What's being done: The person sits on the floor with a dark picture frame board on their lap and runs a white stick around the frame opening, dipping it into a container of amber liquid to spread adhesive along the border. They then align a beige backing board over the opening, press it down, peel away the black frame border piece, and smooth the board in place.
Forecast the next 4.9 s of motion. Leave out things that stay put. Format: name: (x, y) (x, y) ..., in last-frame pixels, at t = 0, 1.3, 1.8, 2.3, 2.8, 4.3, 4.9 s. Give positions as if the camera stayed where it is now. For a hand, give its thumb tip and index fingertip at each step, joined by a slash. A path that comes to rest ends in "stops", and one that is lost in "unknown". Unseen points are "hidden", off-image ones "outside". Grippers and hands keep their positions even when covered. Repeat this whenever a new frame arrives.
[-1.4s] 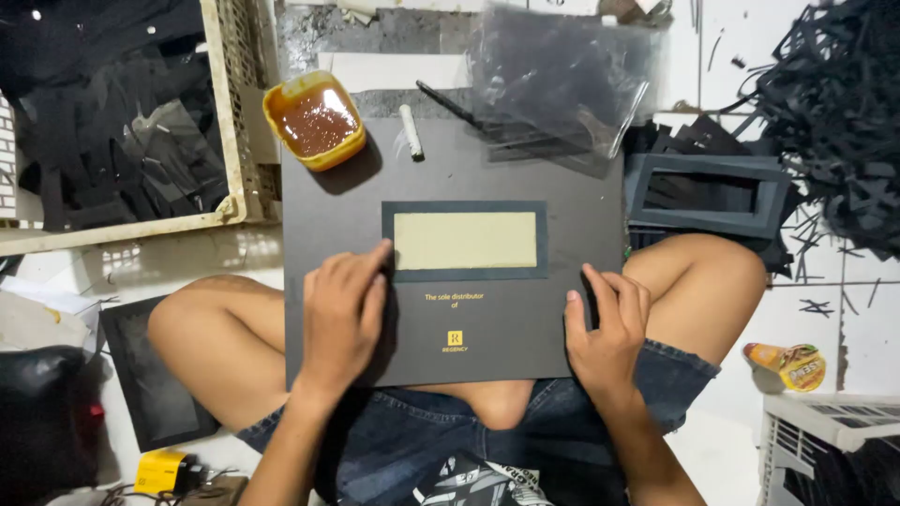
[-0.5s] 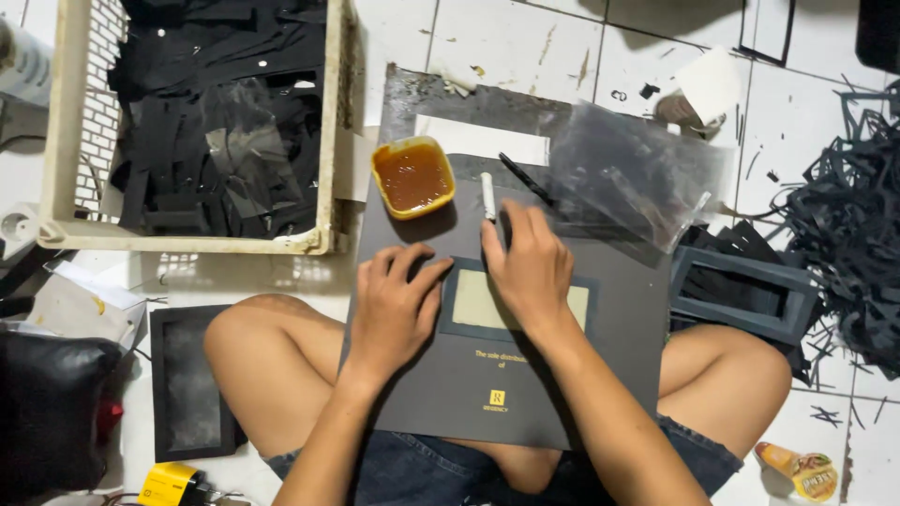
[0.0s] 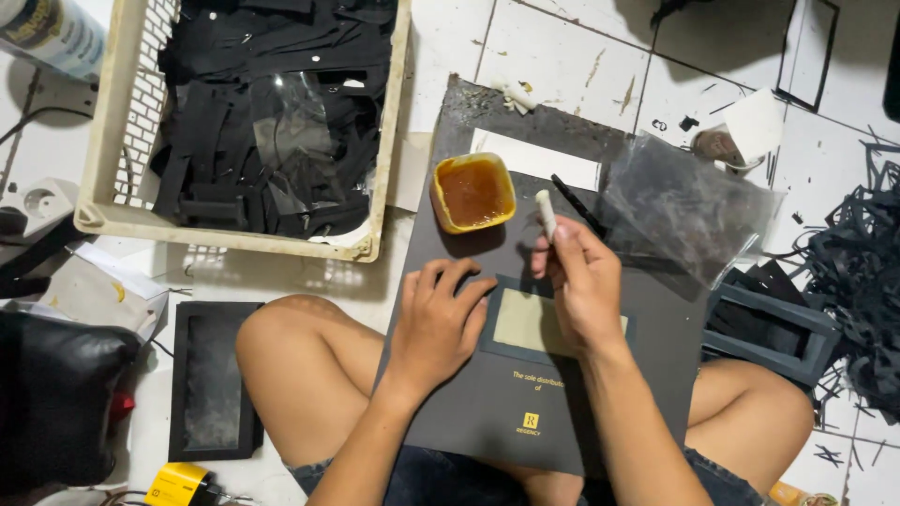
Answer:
white glue applicator stick: (547, 215) (553, 197) (788, 294) (648, 309) (528, 284) (561, 295) (588, 302)
right hand: (564, 229)/(546, 220) (585, 180)/(566, 181) (827, 311)/(829, 283) (684, 308)/(673, 301) (537, 282)/(534, 276) (571, 302)/(568, 294) (595, 309)/(593, 303)

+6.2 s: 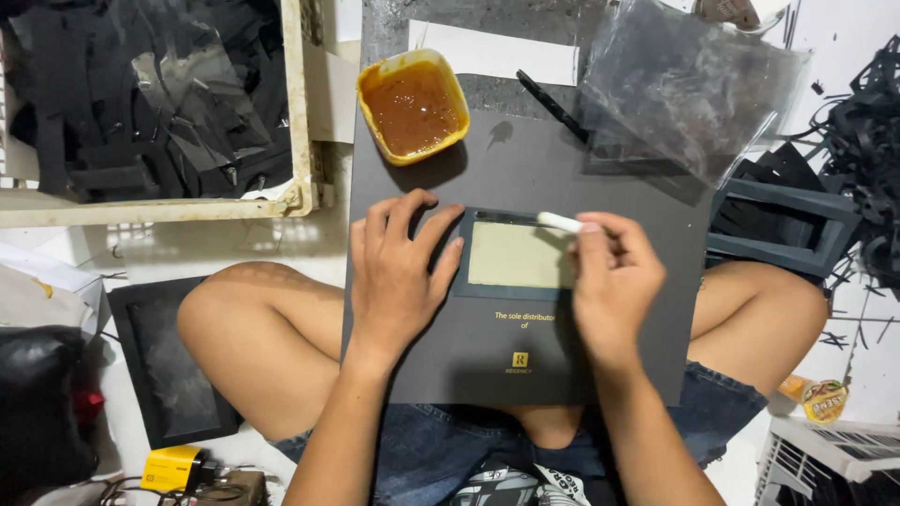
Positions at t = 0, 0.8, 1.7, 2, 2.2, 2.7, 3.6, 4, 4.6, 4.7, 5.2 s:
white glue applicator stick: (562, 224) (573, 230) (585, 189) (444, 108) (432, 102) (526, 133) (637, 235) (599, 228) (584, 229) (614, 230) (631, 230)
right hand: (587, 229)/(579, 217) (583, 239)/(580, 233) (597, 204)/(608, 181) (451, 112)/(450, 92) (428, 99)/(442, 88) (566, 113)/(551, 120) (666, 237)/(666, 228) (611, 228)/(612, 222) (595, 238)/(595, 231) (623, 240)/(625, 233) (643, 241)/(640, 235)

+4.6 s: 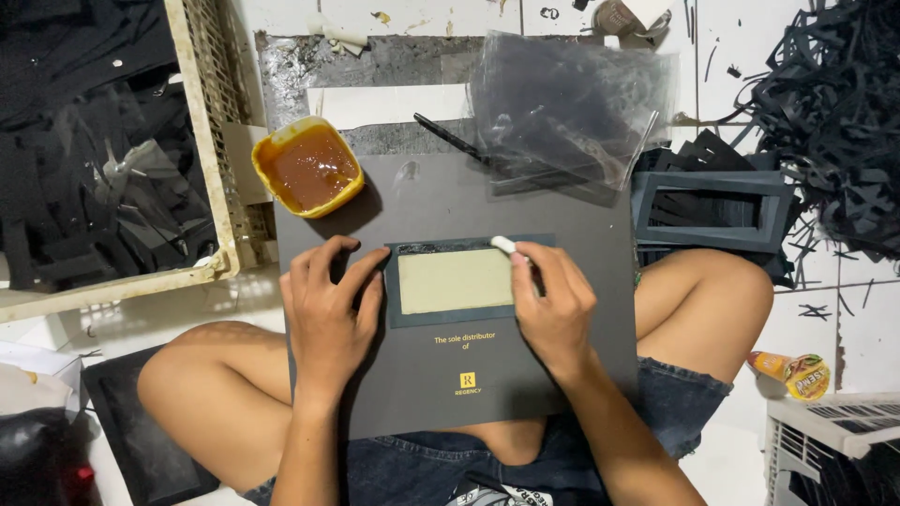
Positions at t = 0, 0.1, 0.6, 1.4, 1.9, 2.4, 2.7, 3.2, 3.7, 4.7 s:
white glue applicator stick: (508, 247) (535, 244) (548, 243) (566, 244) (538, 243) (538, 244) (548, 243) (559, 239) (561, 241) (563, 276)
right hand: (520, 254)/(517, 248) (547, 252)/(544, 246) (562, 251)/(556, 246) (571, 250)/(569, 241) (548, 249)/(545, 242) (547, 249)/(542, 242) (560, 249)/(557, 243) (570, 245)/(565, 240) (571, 246)/(566, 243) (564, 269)/(561, 273)

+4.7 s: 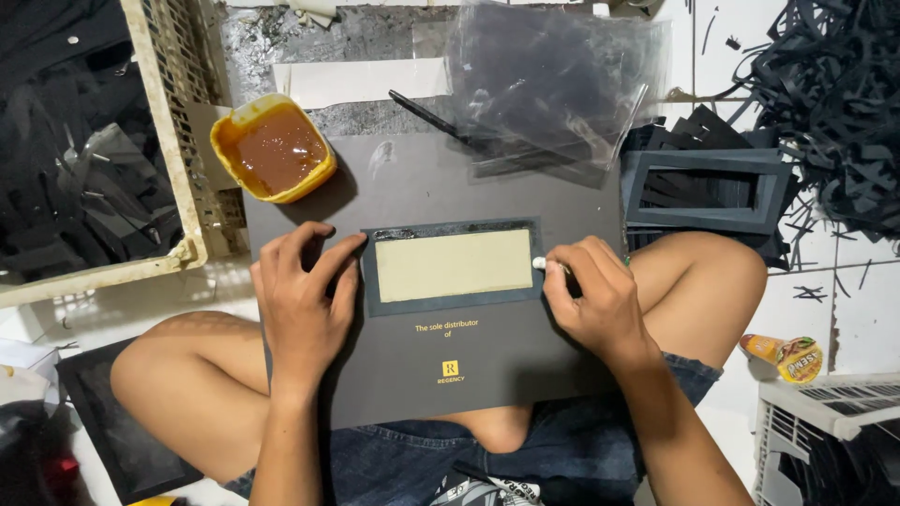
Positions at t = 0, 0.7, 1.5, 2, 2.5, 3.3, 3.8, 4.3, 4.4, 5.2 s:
white glue applicator stick: (547, 264) (565, 262) (287, 157) (340, 150) (445, 205) (526, 233) (553, 252) (543, 288) stops
left hand: (352, 255)/(366, 239) (349, 255)/(356, 235) (335, 265)/(335, 241) (338, 264)/(340, 242) (312, 237)/(212, 194) (310, 264)/(219, 228) (357, 277)/(350, 263) stops
right hand: (548, 257)/(545, 261) (578, 267)/(578, 248) (282, 144)/(297, 137) (356, 142)/(346, 136) (471, 185)/(457, 192) (551, 215)/(528, 221) (559, 252)/(561, 245) (548, 286)/(546, 283) (548, 282)/(546, 282) (558, 282)/(554, 282)

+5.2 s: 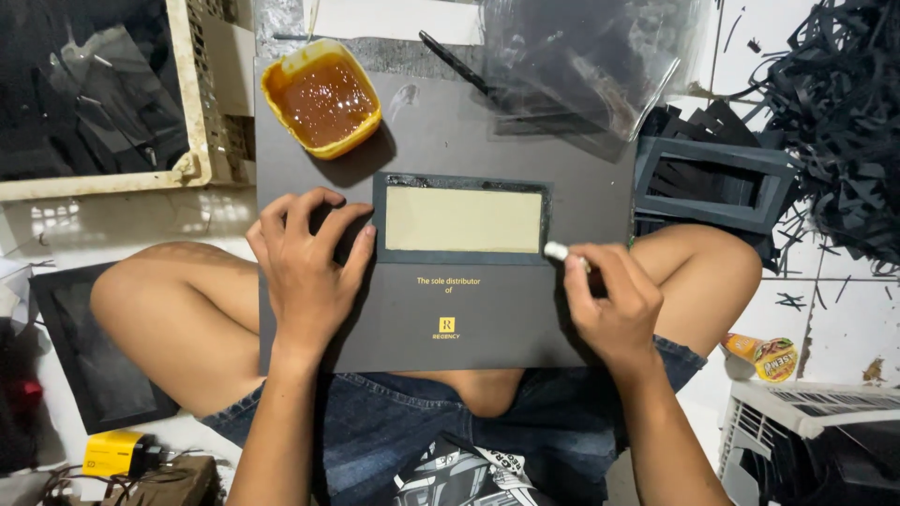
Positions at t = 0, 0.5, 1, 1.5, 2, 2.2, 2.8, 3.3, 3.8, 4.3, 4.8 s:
white glue applicator stick: (562, 254) (565, 232) (560, 249) (554, 268) (554, 267) (514, 268) (556, 261) (522, 266) (515, 271) (560, 252) (523, 268)
right hand: (573, 255)/(570, 254) (576, 235)/(572, 233) (569, 247)/(567, 248) (563, 268)/(561, 267) (565, 266)/(561, 265) (520, 270)/(519, 269) (566, 259)/(564, 262) (531, 267)/(527, 264) (525, 273)/(522, 272) (570, 251)/(566, 252) (532, 268)/(530, 267)

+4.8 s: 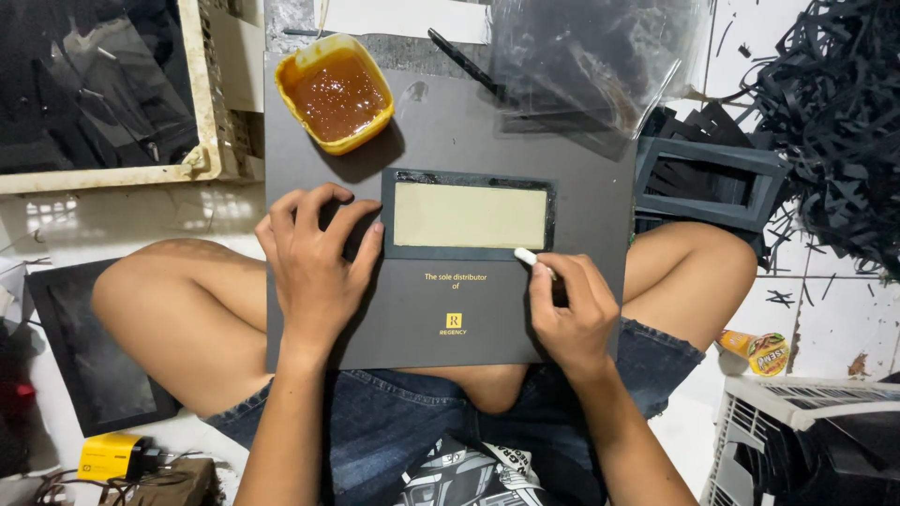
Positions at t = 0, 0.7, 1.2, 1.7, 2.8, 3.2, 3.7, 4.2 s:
white glue applicator stick: (530, 260) (438, 161) (351, 96) (395, 141) (429, 262) (473, 263) (501, 264) (495, 267)
left hand: (380, 219)/(376, 207) (374, 227)/(376, 207) (366, 222)/(366, 205) (366, 222)/(366, 204) (385, 236)/(378, 211) stops
right hand: (539, 260)/(537, 258) (447, 169)/(454, 158) (349, 79)/(363, 81) (418, 126)/(413, 131) (435, 263)/(434, 258) (480, 266)/(480, 265) (501, 269)/(500, 269) (495, 272)/(495, 274)

